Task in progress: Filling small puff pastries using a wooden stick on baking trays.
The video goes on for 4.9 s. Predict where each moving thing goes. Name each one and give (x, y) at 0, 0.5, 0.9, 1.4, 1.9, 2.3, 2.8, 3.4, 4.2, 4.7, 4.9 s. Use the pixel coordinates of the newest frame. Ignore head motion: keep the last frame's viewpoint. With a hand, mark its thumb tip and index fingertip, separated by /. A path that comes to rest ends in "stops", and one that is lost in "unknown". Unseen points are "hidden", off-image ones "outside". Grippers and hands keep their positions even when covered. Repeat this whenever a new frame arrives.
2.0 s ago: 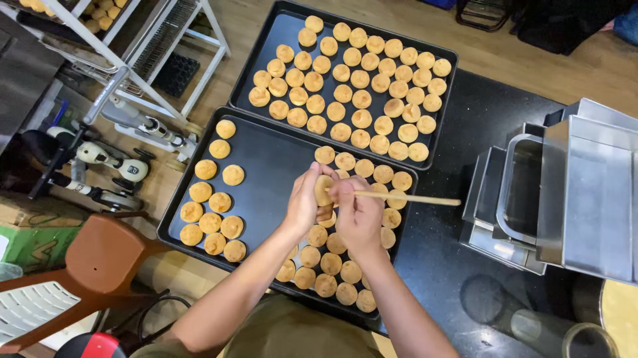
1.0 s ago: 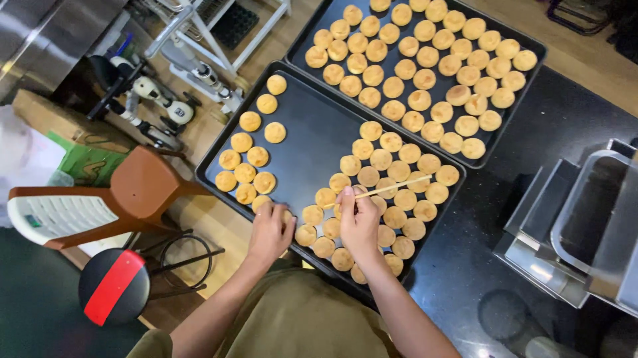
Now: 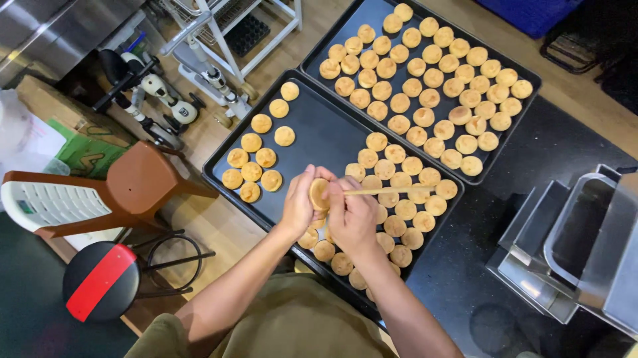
wooden stick: (384, 191) (399, 184) (392, 188) (400, 194) (393, 185) (402, 186) (401, 197) (382, 203) (410, 199) (392, 180) (421, 183)
round puff pastry: (319, 194) (334, 198) (331, 198) (307, 201) (304, 207) stops
round puff pastry: (271, 180) (271, 180) (271, 180) (271, 180) (296, 178) (333, 183) (338, 192) (343, 192) (321, 193) stops
round puff pastry: (265, 157) (265, 157) (265, 157) (265, 157) (265, 157) (265, 157) (265, 157) (265, 157) (289, 161) (304, 164) (329, 164)
left hand: (308, 166)/(333, 186) (324, 171)/(342, 188) (323, 174)/(335, 188) (312, 199)/(301, 192) (295, 175)/(290, 168) (319, 159)/(341, 178) (325, 167)/(345, 188) (330, 165)/(346, 184) (279, 158)/(267, 147) (295, 149)/(300, 153) (309, 137)/(339, 153)
right hand: (332, 184)/(329, 194) (356, 185)/(346, 201) (360, 185)/(343, 200) (371, 185)/(355, 200) (361, 181)/(348, 194) (354, 173)/(346, 185) (357, 186)/(346, 194) (354, 188)/(347, 195) (377, 187)/(364, 200) (360, 175)/(349, 184) (378, 168)/(359, 178)

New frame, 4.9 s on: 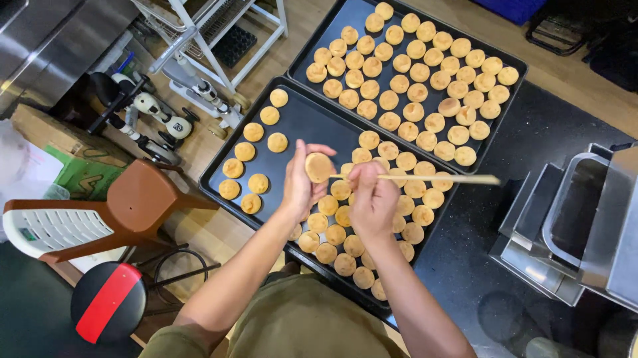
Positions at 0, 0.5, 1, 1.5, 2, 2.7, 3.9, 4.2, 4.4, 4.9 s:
wooden stick: (411, 178) (378, 209) (388, 205) (397, 201) (418, 200) (416, 193) (404, 176) (406, 191) (414, 191) (427, 197)
round puff pastry: (318, 167) (335, 179) (339, 182) (342, 184) (322, 163) (317, 177) stops
round puff pastry: (277, 142) (277, 142) (277, 142) (277, 142) (277, 142) hidden (350, 187) (350, 190) (350, 191) (330, 163)
left hand: (298, 142)/(329, 155) (318, 152)/(336, 170) (329, 168)/(343, 184) (332, 157)/(340, 175) (331, 156)/(324, 156) (292, 148)/(283, 139) (350, 164)/(352, 179) (343, 163)/(352, 175) (346, 168)/(350, 179) (336, 163)/(336, 154)
right hand: (367, 167)/(351, 179) (343, 181)/(339, 185) (345, 183)/(345, 197) (366, 184)/(354, 190) (393, 183)/(378, 190) (385, 179)/(370, 186) (367, 174)/(359, 187) (369, 180)/(357, 189) (385, 181)/(370, 193) (399, 186)/(382, 197)

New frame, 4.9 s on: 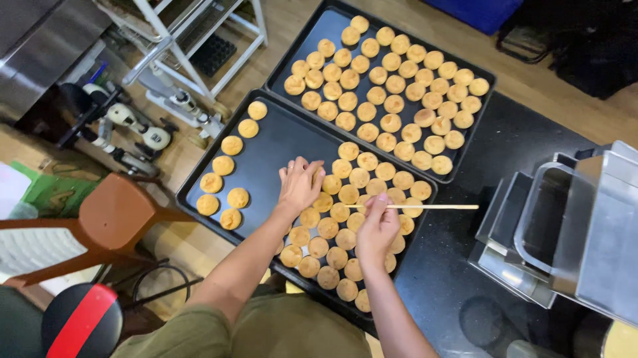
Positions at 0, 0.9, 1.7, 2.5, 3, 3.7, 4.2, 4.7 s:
wooden stick: (411, 207) (357, 189) (372, 178) (423, 213) (374, 186) (353, 190) (378, 188) (404, 203)
round puff pastry: (238, 197) (311, 190) (324, 197) (323, 156) stops
round puff pastry: (230, 219) (230, 219) (230, 219) (230, 219) (263, 212) (310, 202) (324, 197) (325, 171)
left hand: (322, 174)/(322, 165) (298, 164)/(324, 180) (319, 177)/(328, 195) (327, 161)/(321, 147) (253, 218)/(241, 208) (301, 178)/(318, 192) (322, 180)/(333, 194) (323, 137)/(315, 137)
right hand: (383, 196)/(367, 207) (318, 182)/(317, 190) (336, 184)/(329, 200) (393, 199)/(377, 208) (344, 182)/(332, 194) (314, 193)/(311, 193) (348, 189)/(336, 200) (372, 183)/(359, 190)

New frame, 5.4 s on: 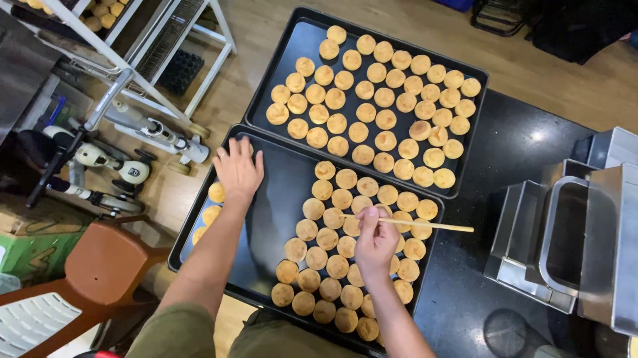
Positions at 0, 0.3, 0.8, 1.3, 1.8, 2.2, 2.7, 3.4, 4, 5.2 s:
wooden stick: (407, 222) (400, 216) (411, 227) (419, 257) (423, 224) (425, 280) (407, 245) (388, 251) (391, 243) (392, 273)
round puff pastry: (282, 189) (300, 204) (335, 231) (355, 259) (366, 263) (360, 256) (353, 266) (315, 293) (283, 316) (283, 316)
round puff pastry: (277, 214) (296, 230) (332, 262) (352, 289) (360, 290) (356, 285) (354, 293) (311, 318) (274, 339) (274, 339)
round puff pastry: (211, 215) (211, 215) (211, 215) (211, 215) (211, 215) (211, 215) (211, 215) (211, 215) (216, 226) (320, 244)
round puff pastry: (200, 237) (200, 237) (200, 237) (200, 237) (200, 237) (200, 237) (200, 237) (200, 237) hidden (319, 274)
left hand: (259, 153)/(242, 137) (281, 166)/(269, 156) (314, 204)/(341, 208) (333, 225)/(353, 226) (349, 231)/(362, 234) (331, 221)/(355, 223) (328, 232)/(347, 229) (281, 247)/(270, 241) (234, 239)/(203, 225) (311, 247)/(337, 245)
right hand: (371, 209)/(359, 219) (361, 209)/(350, 220) (354, 217)/(349, 226) (367, 243)/(359, 250) (385, 226)/(370, 243) (373, 276)/(367, 284) (366, 254)/(356, 272) (358, 254)/(348, 270) (360, 248)/(350, 263) (346, 267)/(340, 274)

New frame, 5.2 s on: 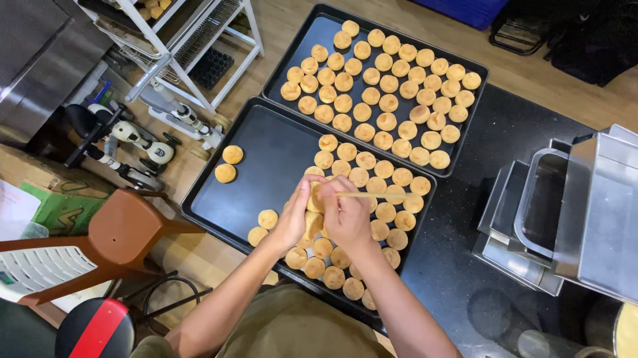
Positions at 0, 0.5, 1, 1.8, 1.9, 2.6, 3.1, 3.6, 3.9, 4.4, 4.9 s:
wooden stick: (367, 195) (378, 171) (382, 187) (425, 209) (395, 210) (384, 204) (381, 221) (387, 213) (378, 208) (374, 196) (404, 177)
round puff pastry: (316, 196) (325, 199) (329, 200) (320, 189) (319, 186) (323, 189) (323, 195) (306, 189) (297, 186) (286, 184) (286, 184)
round puff pastry: (312, 225) (314, 227) (319, 225) (317, 215) (317, 213) (321, 211) (320, 213) (301, 207) (290, 203) (272, 198) (272, 198)
round puff pastry: (232, 154) (232, 154) (232, 154) (232, 154) (232, 154) (232, 154) (232, 154) (232, 154) (232, 154) (239, 156) (291, 152)
round puff pastry: (225, 173) (225, 173) (225, 173) (225, 173) (225, 173) (225, 173) (225, 173) (225, 173) (225, 173) (256, 177) (286, 182)
left hand: (303, 179)/(327, 184) (320, 190)/(330, 194) (321, 189)/(334, 196) (307, 180)/(329, 183) (305, 175)/(331, 180) (310, 178)/(334, 188) (310, 187)/(330, 197) (292, 161)/(293, 168) (306, 186)/(297, 177) (261, 173)/(254, 160) (282, 147)/(303, 146)
right hand: (327, 185)/(323, 194) (341, 181)/(334, 198) (344, 184)/(339, 196) (377, 195)/(363, 211) (355, 204)/(345, 210) (350, 200)/(336, 211) (339, 207)/(331, 216) (358, 201)/(346, 212) (349, 202)/(337, 213) (346, 189)/(333, 201) (347, 158)/(335, 169)

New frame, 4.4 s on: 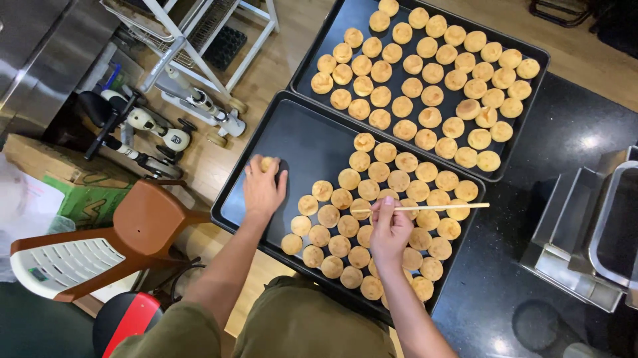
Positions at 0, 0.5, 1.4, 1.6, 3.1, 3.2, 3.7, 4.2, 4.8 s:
wooden stick: (421, 208) (472, 199) (450, 193) (510, 234) (442, 212) (442, 212) (443, 225) (438, 219) (459, 192)
round puff pastry: (267, 163) (338, 170) (398, 208) (382, 195) (333, 149) (330, 148) stops
round puff pastry: (288, 187) (328, 196) (386, 237) (376, 222) hidden hidden (317, 165) stops
round puff pastry: (322, 83) (322, 83) (322, 83) (322, 83) (322, 83) (322, 83) hidden hidden (351, 201)
round puff pastry: (341, 98) (341, 98) (341, 98) (341, 98) (341, 98) (341, 98) (341, 98) (343, 86) (368, 165)
left hand: (286, 174)/(278, 160) (318, 155)/(341, 153) (388, 194)/(401, 192) (361, 175)/(386, 177) (346, 155)/(329, 134) (342, 145)/(324, 122) (323, 106)/(321, 77) (346, 98)/(345, 78) (348, 141)/(379, 149)
right hand: (388, 199)/(373, 211) (403, 175)/(387, 186) (411, 191)/(401, 205) (449, 208)/(429, 221) (398, 194)/(381, 206) (399, 195)/(383, 207) (407, 204)/(389, 214) (402, 201)/(385, 210) (401, 162)/(390, 169)

